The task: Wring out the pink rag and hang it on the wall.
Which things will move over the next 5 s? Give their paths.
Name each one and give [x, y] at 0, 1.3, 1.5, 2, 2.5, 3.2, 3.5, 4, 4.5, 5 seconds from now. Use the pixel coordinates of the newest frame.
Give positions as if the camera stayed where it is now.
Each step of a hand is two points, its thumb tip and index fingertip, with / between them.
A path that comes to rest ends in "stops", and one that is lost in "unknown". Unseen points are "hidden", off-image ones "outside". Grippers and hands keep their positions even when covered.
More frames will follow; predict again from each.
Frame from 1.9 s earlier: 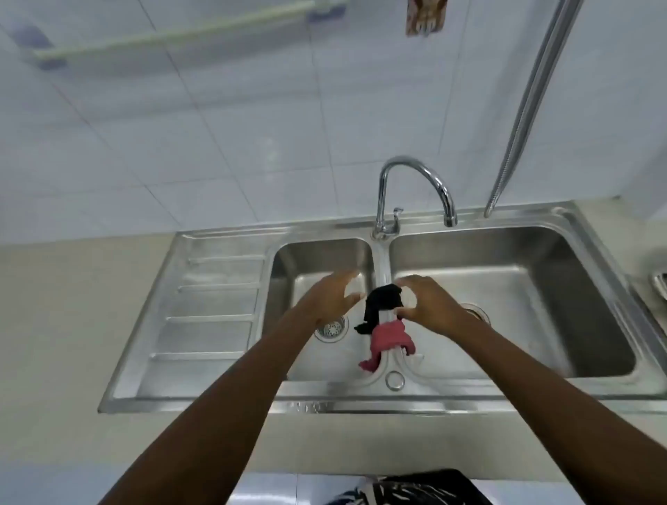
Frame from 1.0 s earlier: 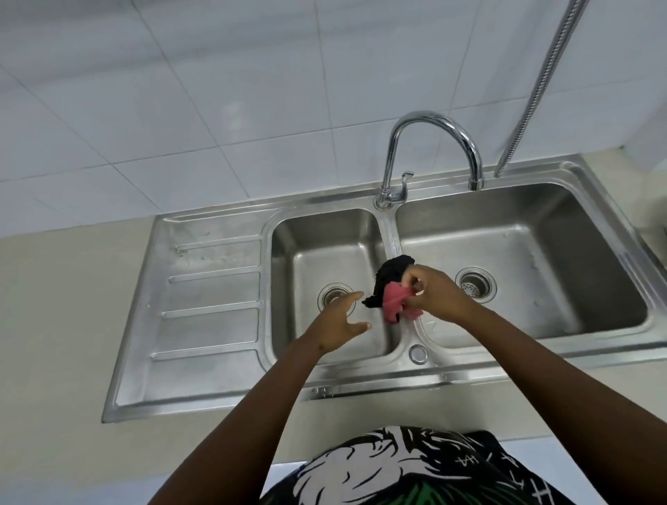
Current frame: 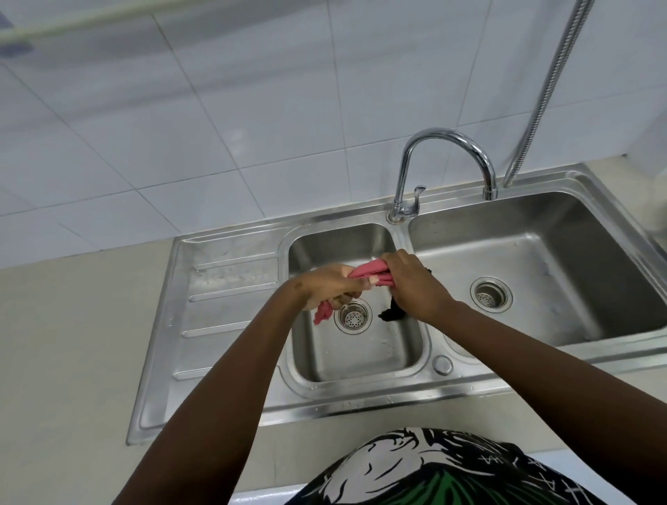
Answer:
pink rag: [370, 272] [367, 277] [371, 276] [367, 279] [370, 277] [361, 277] [360, 282] [375, 306] [387, 292] [383, 300]
left hand: [375, 283]/[370, 288] [359, 276]/[352, 278] [356, 274]/[352, 273] [359, 280]/[360, 289] [354, 277]/[353, 275] [344, 271]/[339, 269] [339, 275]/[343, 268] [351, 286]/[352, 307] [365, 283]/[354, 287] [349, 255]/[356, 265]
right hand: [393, 285]/[383, 259] [377, 289]/[388, 294] [383, 295]/[392, 293] [390, 283]/[383, 273] [372, 294]/[388, 296] [372, 270]/[377, 285] [380, 276]/[373, 274] [398, 267]/[387, 273] [404, 257]/[395, 261] [391, 276]/[383, 269]

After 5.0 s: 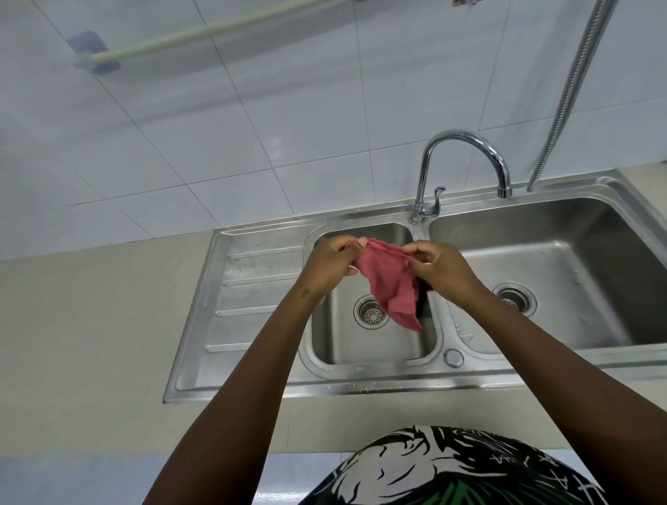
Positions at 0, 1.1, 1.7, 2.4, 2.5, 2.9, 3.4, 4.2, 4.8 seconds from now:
pink rag: [390, 279] [377, 263] [364, 260] [266, 63] [267, 61] [264, 68] [240, 81] [204, 84] [206, 82]
left hand: [363, 239]/[369, 249] [322, 247]/[313, 252] [290, 243]/[291, 247] [144, 9]/outside [151, 7]/outside [166, 13]/[180, 26] [123, 30]/[130, 38] [82, 75]/[98, 56] [112, 93]/[105, 55]
right hand: [401, 261]/[393, 254] [437, 232]/[429, 234] [427, 227]/[412, 223] outside outside outside/[292, 3] outside [223, 21]/[224, 9] [249, 36]/[238, 16]

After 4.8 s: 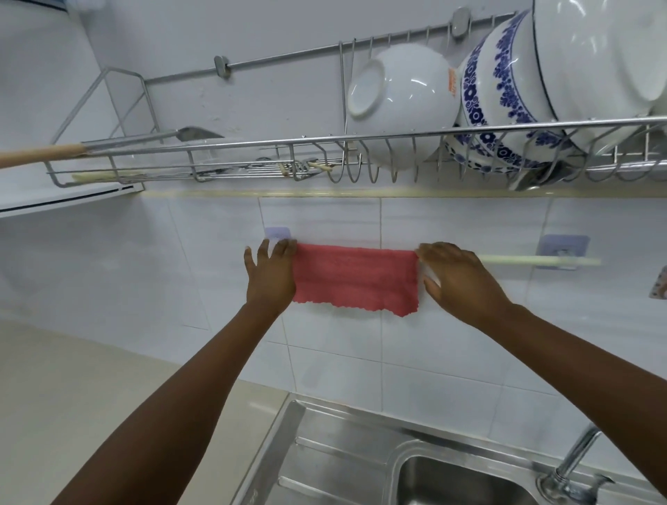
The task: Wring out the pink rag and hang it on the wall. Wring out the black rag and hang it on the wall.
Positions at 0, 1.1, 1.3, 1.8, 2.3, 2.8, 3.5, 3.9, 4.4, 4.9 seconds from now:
pink rag: [355, 278] [344, 271] stops
left hand: [281, 277]/[290, 248] outside outside outside outside outside outside outside outside outside
right hand: [429, 277]/[422, 258] outside outside outside outside outside outside outside outside outside

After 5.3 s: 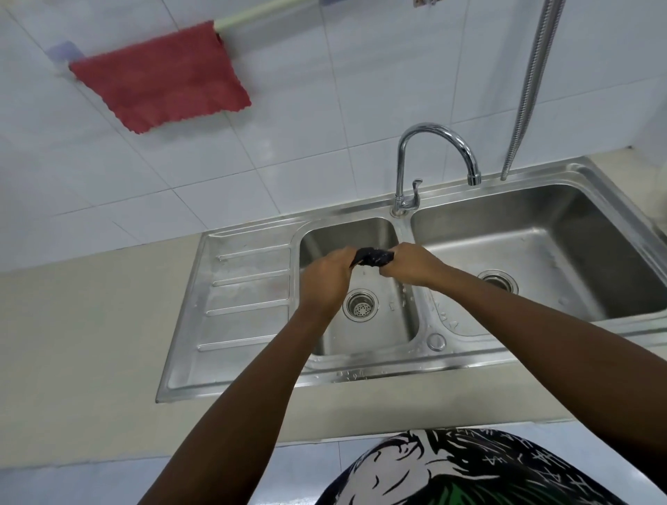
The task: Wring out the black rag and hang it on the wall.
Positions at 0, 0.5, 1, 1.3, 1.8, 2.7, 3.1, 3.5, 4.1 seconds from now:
black rag: [373, 256] [369, 253] [370, 262] [369, 259] [364, 262] [358, 269] [375, 260] [373, 275] [361, 283]
left hand: [348, 259]/[352, 259] [354, 256]/[353, 270] [358, 263]/[355, 266] [348, 256]/[349, 255] [347, 260]/[344, 260] [330, 258]/[337, 274] [317, 255]/[326, 262] [333, 268]/[340, 265] [331, 271]/[328, 268]
right hand: [383, 273]/[393, 276] [384, 259]/[382, 246] [384, 271]/[395, 269] [376, 282]/[390, 280] [370, 284]/[376, 276] [386, 237]/[379, 240] [386, 236]/[383, 241] [377, 253]/[385, 250] [393, 250]/[393, 241]

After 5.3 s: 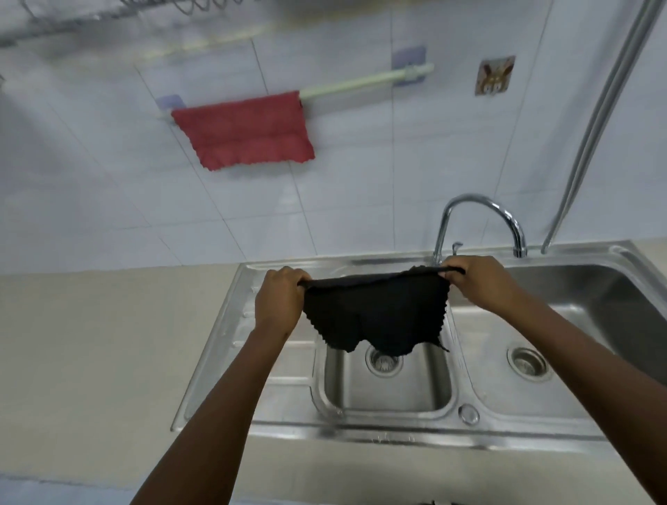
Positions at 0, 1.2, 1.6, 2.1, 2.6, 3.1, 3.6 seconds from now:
black rag: [377, 309] [328, 112] [330, 120] stops
left hand: [296, 282]/[310, 283] [261, 89]/[272, 80] [270, 84]/[266, 84] [266, 81]/[268, 101] [250, 97]/[252, 104] [245, 94]/[255, 93] [277, 134]/[263, 92]
right hand: [445, 273]/[440, 279] [364, 67]/[371, 78] [369, 62]/[384, 64] [377, 81]/[383, 83] [389, 90]/[394, 84] [406, 81]/[403, 79] [410, 92]/[394, 82]

